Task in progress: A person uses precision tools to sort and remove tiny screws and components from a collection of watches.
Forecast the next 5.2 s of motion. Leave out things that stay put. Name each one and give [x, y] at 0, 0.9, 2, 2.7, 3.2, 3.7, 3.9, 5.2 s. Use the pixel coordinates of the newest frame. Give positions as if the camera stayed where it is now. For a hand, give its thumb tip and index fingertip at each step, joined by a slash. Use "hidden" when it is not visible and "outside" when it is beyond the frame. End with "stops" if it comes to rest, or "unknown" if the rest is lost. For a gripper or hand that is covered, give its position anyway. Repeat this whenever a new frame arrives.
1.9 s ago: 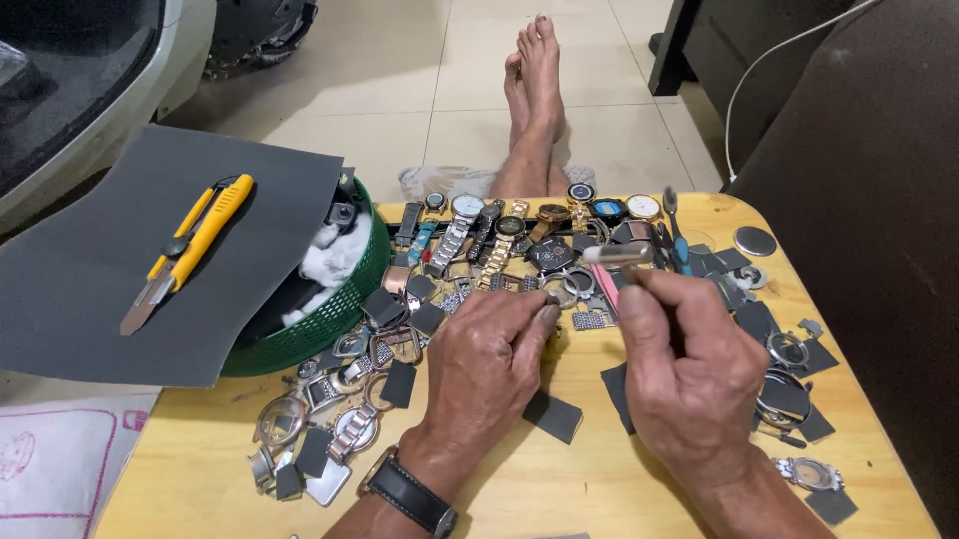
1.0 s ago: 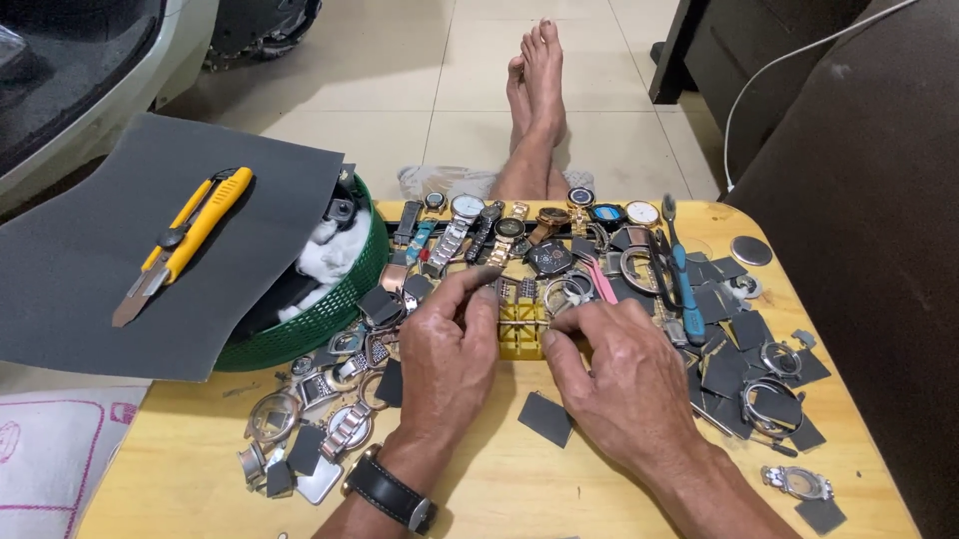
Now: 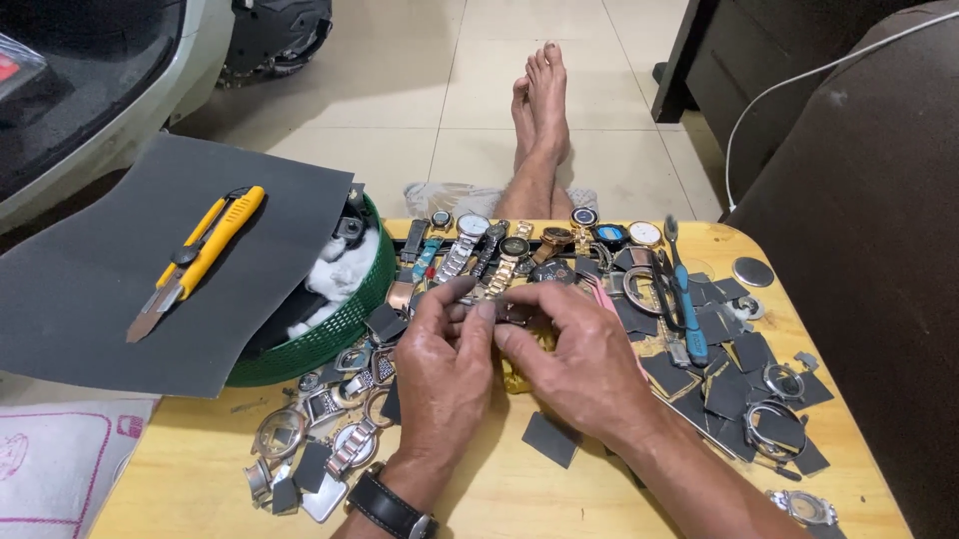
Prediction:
yellow plastic watch band holder block: [515, 374] [515, 374] [515, 374] [515, 374] [515, 374] [539, 352] stops
small metal watchmaker's hammer: [682, 418] [682, 418] [682, 418] [612, 352] [583, 325] [590, 338] [586, 331] [542, 332]
silver metal link watch band: [499, 307] [507, 310] [508, 308] [520, 304] stops
left hand: [492, 315]/[474, 282] [498, 313]/[487, 285] [478, 307]/[453, 268] [514, 347]/[514, 343] [514, 348]/[516, 346] [540, 358]/[518, 346] [544, 377]/[524, 333] [501, 334]/[508, 332]
right hand: [506, 337]/[505, 301] [534, 316]/[521, 290] [533, 326]/[525, 309] [557, 338]/[540, 332] [611, 326]/[607, 316] [613, 325]/[617, 323] [602, 345]/[606, 351] [566, 345]/[563, 334]

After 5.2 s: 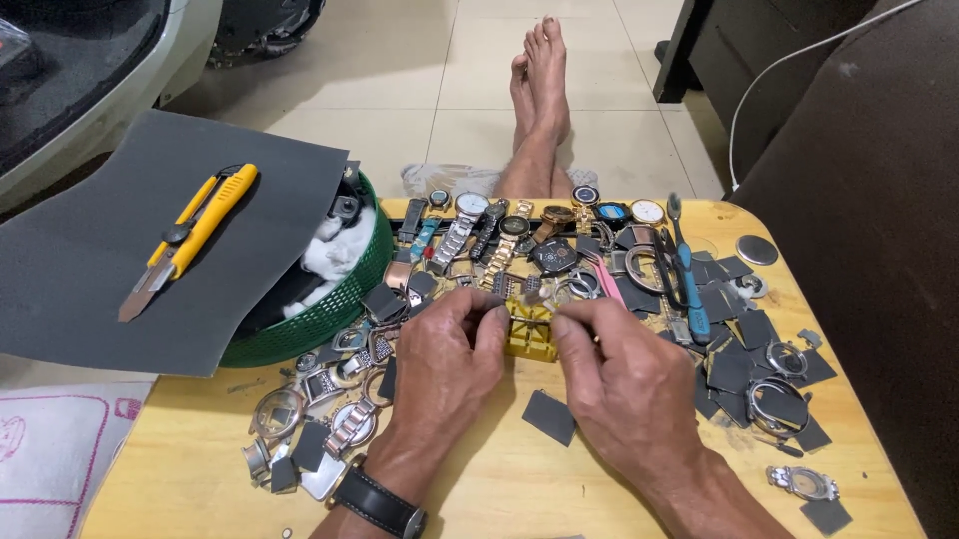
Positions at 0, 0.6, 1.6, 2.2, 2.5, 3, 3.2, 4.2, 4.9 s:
yellow plastic watch band holder block: [530, 329] [529, 329] [548, 331] [541, 328] [541, 328] [539, 324] [510, 301] [691, 234] [726, 253]
small metal watchmaker's hammer: [539, 313] [544, 321] [579, 307] [586, 319] [583, 312] [602, 305] [597, 310] [651, 359] [651, 359]
left hand: [498, 317]/[505, 316] [499, 319]/[504, 321] [528, 322]/[529, 321] [471, 264]/[468, 266] [462, 267]/[462, 264] [539, 351]/[524, 276] [533, 320]/[493, 278] [574, 341]/[538, 264] [540, 323]/[535, 311]
right hand: [564, 328]/[562, 317] [561, 341]/[558, 338] [590, 326]/[592, 326] [581, 331]/[592, 329] [586, 328]/[595, 322] [619, 324]/[619, 304] [616, 328]/[613, 313] [702, 241]/[746, 222] [689, 364]/[669, 325]

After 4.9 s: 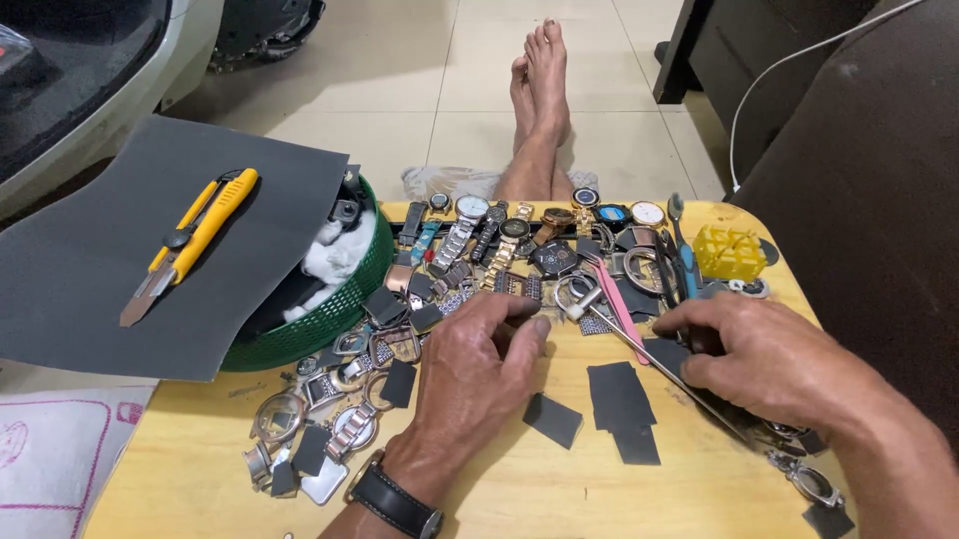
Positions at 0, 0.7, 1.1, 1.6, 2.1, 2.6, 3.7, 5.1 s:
silver metal link watch band: [517, 286] [517, 286] [517, 286] [517, 286] [517, 286] [517, 286] [535, 293] [503, 312]
small dark sandpaper square: [701, 340] [657, 311] [602, 328] [610, 314] [599, 306] [517, 324] [549, 312] [544, 331]
dark rectangular sandpaper piece: [553, 419] [553, 419] [553, 419] [567, 441] [556, 436] stops
long dark sandpaper strip: [623, 410] [623, 407] [572, 357] [603, 407] [664, 412] stops
left hand: [541, 327]/[536, 315] [613, 397]/[587, 370] [539, 334]/[535, 313] [572, 373]/[571, 341] [533, 334]/[540, 329] [482, 314]/[484, 289] [521, 301]/[529, 302] [496, 317]/[514, 302]
right hand: [689, 369]/[670, 329] [667, 302]/[666, 287] [611, 326]/[606, 311] [624, 309]/[624, 295] [608, 300]/[600, 273] [524, 335]/[546, 311] [557, 314]/[561, 296] [554, 324]/[555, 316]

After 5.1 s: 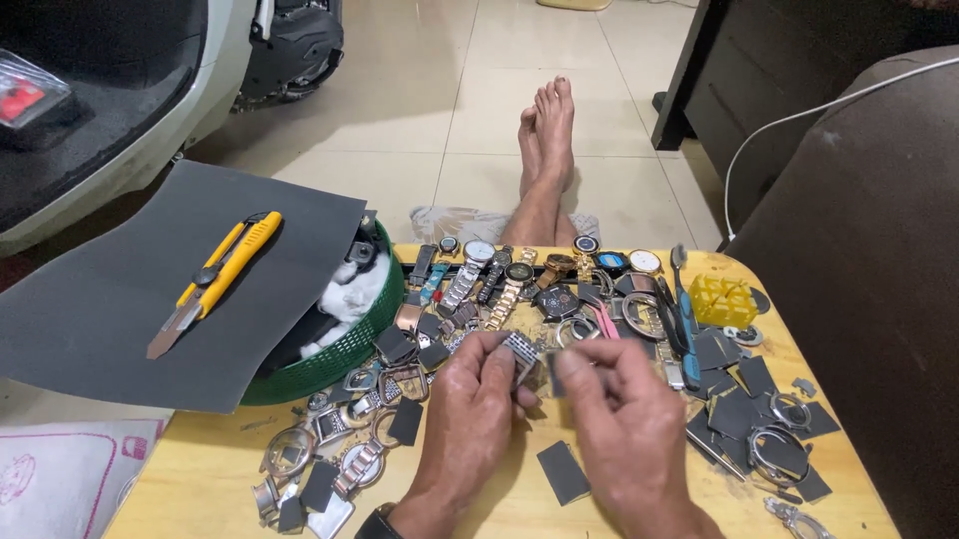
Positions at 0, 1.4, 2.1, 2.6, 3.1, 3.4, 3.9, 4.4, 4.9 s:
silver metal link watch band: [518, 352] [528, 369] [538, 367] [544, 365] [530, 345] [533, 364] [539, 364] [543, 371] [521, 347]
small dark sandpaper square: [557, 371] [537, 361] [549, 356] [557, 350] [541, 361] [544, 361] [551, 354] [552, 355] [530, 350]
left hand: [512, 357]/[529, 342] [526, 356]/[541, 368] [535, 352]/[557, 352] [530, 342]/[556, 331] [524, 356]/[531, 327] [525, 357]/[532, 326] [533, 363]/[542, 336] [533, 364]/[540, 331] [512, 340]/[524, 317]
right hand: [568, 366]/[568, 357] [542, 355]/[542, 342] [566, 338]/[565, 333] [575, 337]/[574, 332] [560, 347]/[562, 341] [559, 346]/[559, 341] [557, 346]/[563, 340] [561, 346]/[560, 342] [538, 342]/[544, 336]

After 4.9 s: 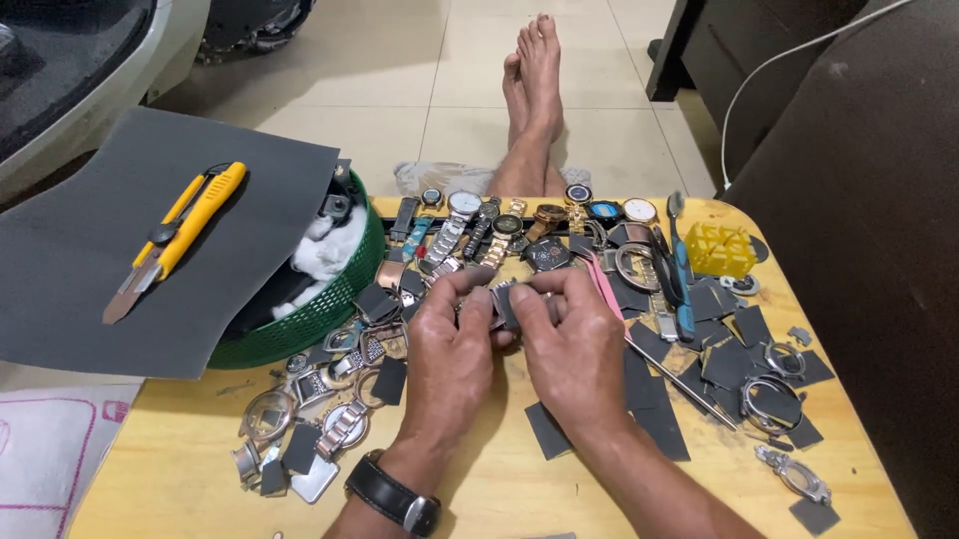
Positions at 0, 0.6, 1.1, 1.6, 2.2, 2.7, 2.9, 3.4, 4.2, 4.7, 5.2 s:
left hand: [490, 294]/[502, 271] [482, 298]/[492, 276] [494, 301]/[506, 277] [507, 323]/[511, 272] [495, 313]/[502, 266] [483, 304]/[490, 272] [486, 305]/[484, 271] [503, 312]/[504, 270] [495, 311]/[498, 265] [502, 316]/[504, 266] [485, 308]/[486, 266]
right hand: [518, 297]/[525, 290] [521, 283]/[521, 280] [530, 284]/[529, 283] [531, 283]/[533, 278] [532, 291]/[536, 285] [525, 299]/[527, 290] [513, 301]/[516, 292] [539, 288]/[540, 281] [529, 284]/[533, 278] [539, 285]/[542, 278] [530, 297]/[530, 290]

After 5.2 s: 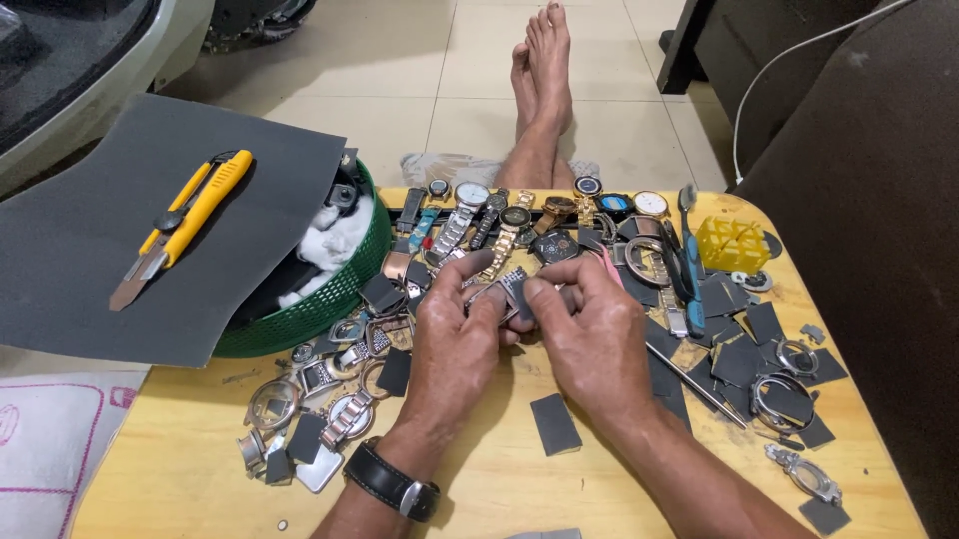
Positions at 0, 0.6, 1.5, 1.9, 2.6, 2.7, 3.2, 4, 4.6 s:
silver metal link watch band: [506, 287] [505, 287] [483, 311] [513, 306] [510, 280] [511, 291] [496, 293] [503, 299] [488, 289]
left hand: [490, 297]/[492, 254] [499, 293]/[507, 265] [511, 301]/[506, 256] [511, 305]/[504, 257] [501, 290]/[490, 259] [497, 294]/[491, 259] [516, 304]/[517, 269] [526, 313]/[520, 272] [510, 300]/[503, 264]

